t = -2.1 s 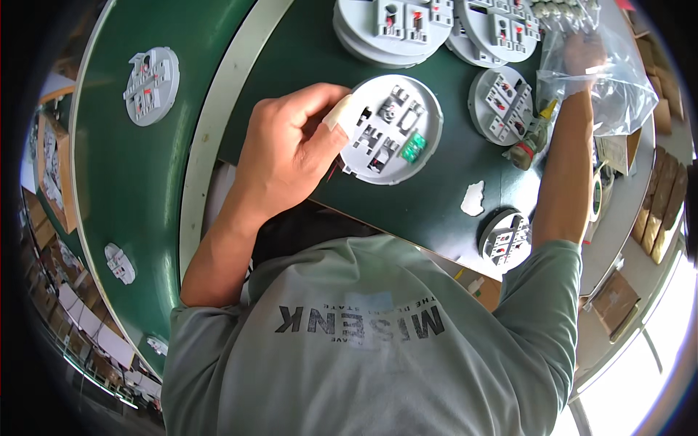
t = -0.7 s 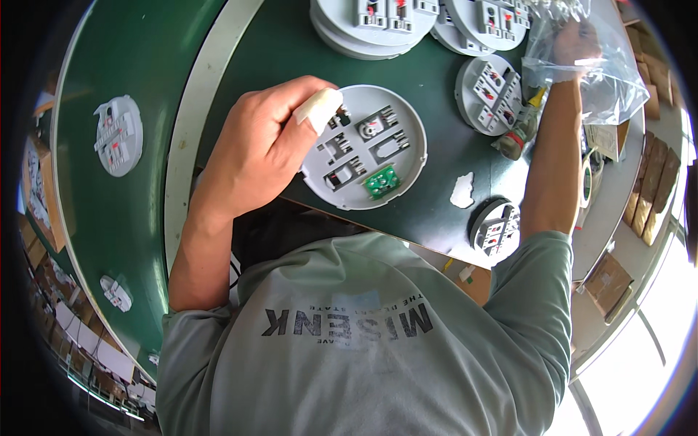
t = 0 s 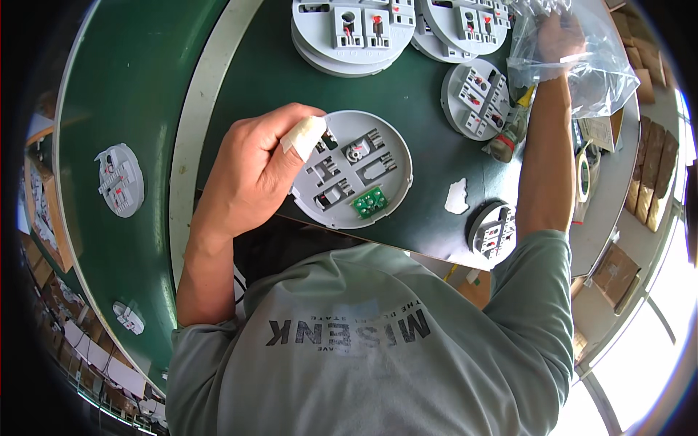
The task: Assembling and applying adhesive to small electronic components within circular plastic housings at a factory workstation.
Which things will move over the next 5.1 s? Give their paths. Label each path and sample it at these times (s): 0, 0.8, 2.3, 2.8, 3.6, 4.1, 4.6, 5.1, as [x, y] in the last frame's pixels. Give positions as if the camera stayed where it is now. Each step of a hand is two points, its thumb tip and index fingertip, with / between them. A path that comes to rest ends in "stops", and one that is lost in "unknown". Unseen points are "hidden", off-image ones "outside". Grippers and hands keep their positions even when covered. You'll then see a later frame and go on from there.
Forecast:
round gray plastic housing: [350, 169] [115, 18] [98, 47] stops
round gray plastic housing: [120, 180] [120, 180] [341, 120] [346, 113] [360, 100] [375, 102] [398, 82] [403, 58]
glue tube with yellow end: [510, 130] [510, 130] [510, 130] [510, 130] [510, 130] [510, 130] [510, 130] [432, 145]
small component with red and black wires: hidden hidden hidden hidden [343, 137] [339, 128] [377, 99] [377, 99]
left hand: [318, 128]/[319, 123] [140, 64]/[121, 41] [299, 121]/[295, 108] [300, 117]/[300, 100] [324, 151]/[323, 61] [343, 140]/[348, 57] [375, 147]/[365, 37] [370, 106]/[371, 16]
right hand: [552, 8]/[557, 11] [548, 16]/[556, 20] [352, 153]/[349, 141] outside [370, 151]/[356, 129] [361, 147]/[346, 129] [518, 116]/[540, 107] [372, 110]/[410, 73]

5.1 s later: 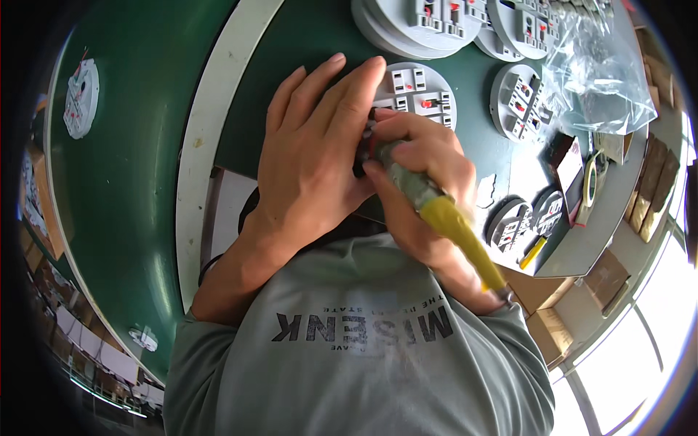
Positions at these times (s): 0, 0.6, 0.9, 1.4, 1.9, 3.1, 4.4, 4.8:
round gray plastic housing: [410, 107] [411, 101] [415, 110] [421, 105] [425, 97] [426, 59] [428, 73] [415, 62]
glue tube with yellow end: [434, 207] [502, 150] [520, 147] [558, 143] stops
left hand: [374, 152]/[375, 61] [377, 150]/[387, 52] [379, 158]/[392, 58] [393, 158]/[410, 56] [400, 155]/[420, 51] [382, 26]/[401, 53] [388, 35]/[413, 50] [388, 43]/[411, 40]
right hand: [375, 172]/[415, 151] [430, 130]/[479, 112] [468, 131]/[518, 111] [469, 134]/[480, 113] [510, 109]/[525, 94] [582, 32]/[584, 35] [593, 47]/[597, 47] [589, 47]/[593, 48]

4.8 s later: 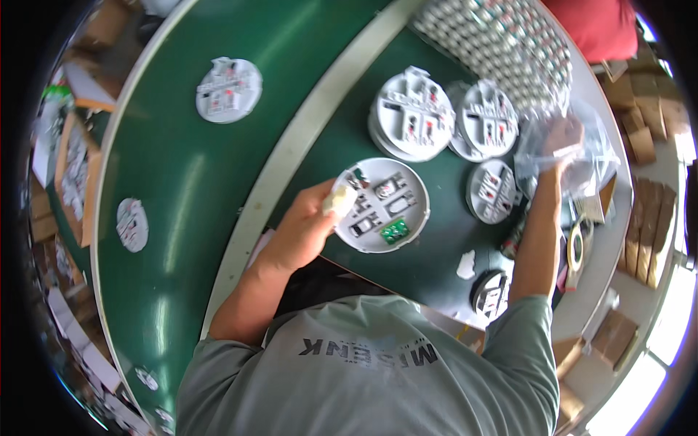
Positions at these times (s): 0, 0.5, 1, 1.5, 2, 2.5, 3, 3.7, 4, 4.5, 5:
round gray plastic housing: [380, 205] [304, 4] [238, 117] stops
round gray plastic housing: [229, 89] [229, 89] [236, 108] [404, 212] [404, 215] [399, 218] [411, 214] stops
small component with red and black wires: hidden hidden hidden hidden hidden hidden hidden [411, 227] [381, 211] [386, 215] [388, 214]
left hand: [354, 201]/[378, 186] [305, 32]/outside [208, 91]/[214, 85] [366, 206]/[368, 198] [369, 214]/[370, 207] [372, 217]/[372, 213] [371, 214]/[372, 203] [373, 242]/[376, 171] [372, 235]/[385, 173] [372, 229]/[387, 182] [375, 224]/[388, 197]
right hand: [567, 125]/[571, 123] [564, 117]/[566, 118] [566, 128]/[570, 125] [438, 237]/[448, 233] [403, 237]/[411, 230] [412, 238]/[416, 227] [511, 38]/[530, 43] [422, 233]/[422, 203] [395, 229]/[389, 212] [391, 229]/[391, 220] [519, 223]/[547, 215]

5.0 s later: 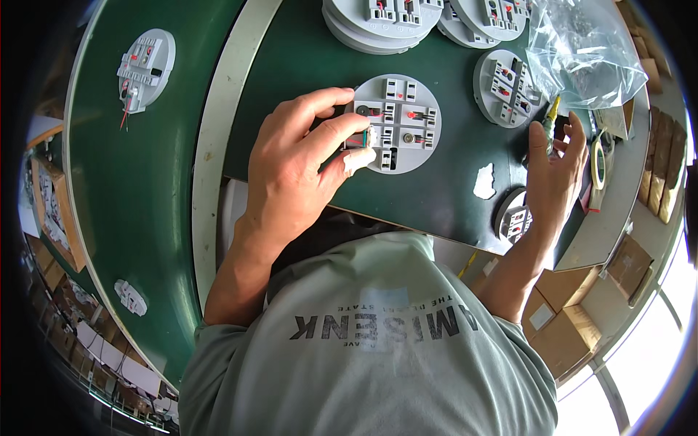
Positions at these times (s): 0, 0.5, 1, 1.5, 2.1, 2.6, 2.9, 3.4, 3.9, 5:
round gray plastic housing: [393, 123] [385, 106] [382, 100] [396, 99] [406, 93] [421, 85] [426, 80] [414, 63] [431, 69] [375, 35]
glue tube with yellow end: [549, 124] [546, 125] [400, 159] [491, 139] [464, 138] [535, 102] stops
small component with red and black wires: [368, 137] [382, 118] stops
left hand: [351, 154]/[356, 114] [362, 154]/[356, 75] [353, 157]/[358, 76] [364, 147]/[368, 72] [395, 141]/[388, 62] [417, 113]/[421, 82] [420, 105]/[427, 92] [416, 89]/[420, 80] [436, 90]/[430, 87] [333, 20]/[342, 51]
right hand: [533, 126]/[565, 114] [538, 140]/[560, 127] [359, 154]/[371, 121] [448, 130]/[475, 111] [429, 122]/[451, 103] [528, 120]/[556, 107] [424, 134]/[466, 67] [407, 107]/[441, 38] [410, 110]/[452, 42] [560, 26]/[567, 26]

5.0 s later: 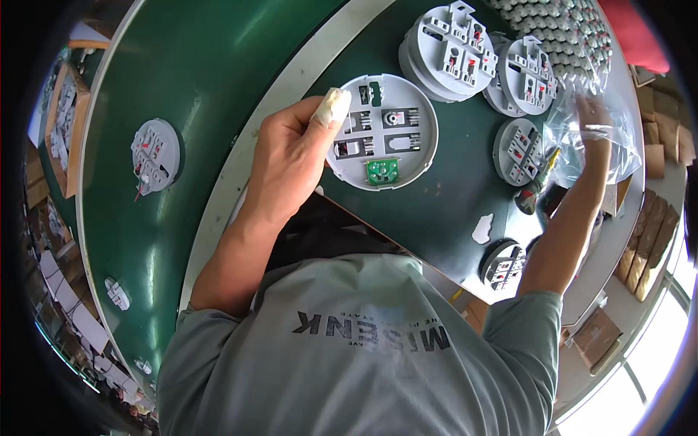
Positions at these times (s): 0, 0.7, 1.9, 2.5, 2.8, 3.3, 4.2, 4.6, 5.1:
round gray plastic housing: [381, 132] [374, 136] [379, 128] [183, 83] stops
round gray plastic housing: outside outside outside outside outside outside [181, 20] [176, 24] [165, 35]
left hand: [343, 101]/[350, 128] [330, 102]/[342, 118] [341, 93]/[352, 110] [238, 64]/[223, 35] [232, 48]/[215, 26] [221, 7]/outside [173, 16]/[178, 9] [171, 17]/[177, 10] [158, 29]/[161, 25]
right hand: [579, 94]/[586, 92] [585, 90]/[593, 95] [621, 186]/[613, 176] [425, 149]/[423, 129] [423, 136]/[421, 120] [420, 134]/[420, 117] unknown

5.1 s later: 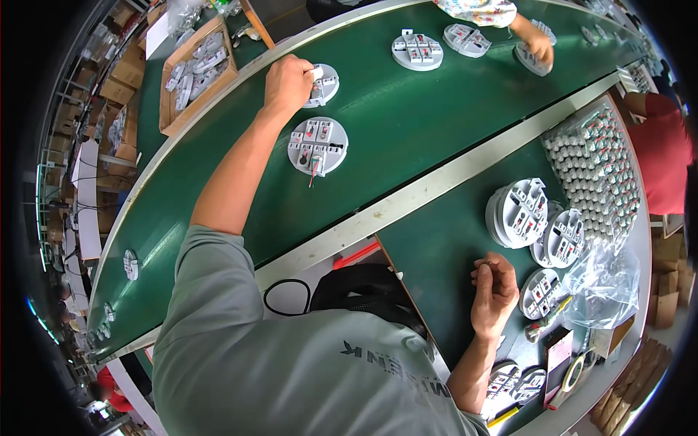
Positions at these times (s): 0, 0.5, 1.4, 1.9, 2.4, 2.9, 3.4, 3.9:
round gray plastic housing: [315, 85] [305, 89] [277, 109] stops
round gray plastic housing: [417, 51] [417, 51] [416, 102] [456, 245] [458, 251] [456, 251] [462, 258] [468, 253]
left hand: [307, 73]/[310, 71] [300, 74]/[305, 69] [387, 77]/[398, 69] [431, 231]/[438, 221] [435, 238]/[441, 229] [430, 238]/[439, 229] [439, 245]/[443, 234] [279, 136]/[250, 101]
right hand: [484, 266]/[487, 255] [484, 264]/[485, 253] [483, 268]/[486, 257] [475, 271]/[482, 261] [459, 273]/[463, 259] [566, 258]/[583, 243] [595, 164]/[605, 166] [608, 167]/[620, 156]

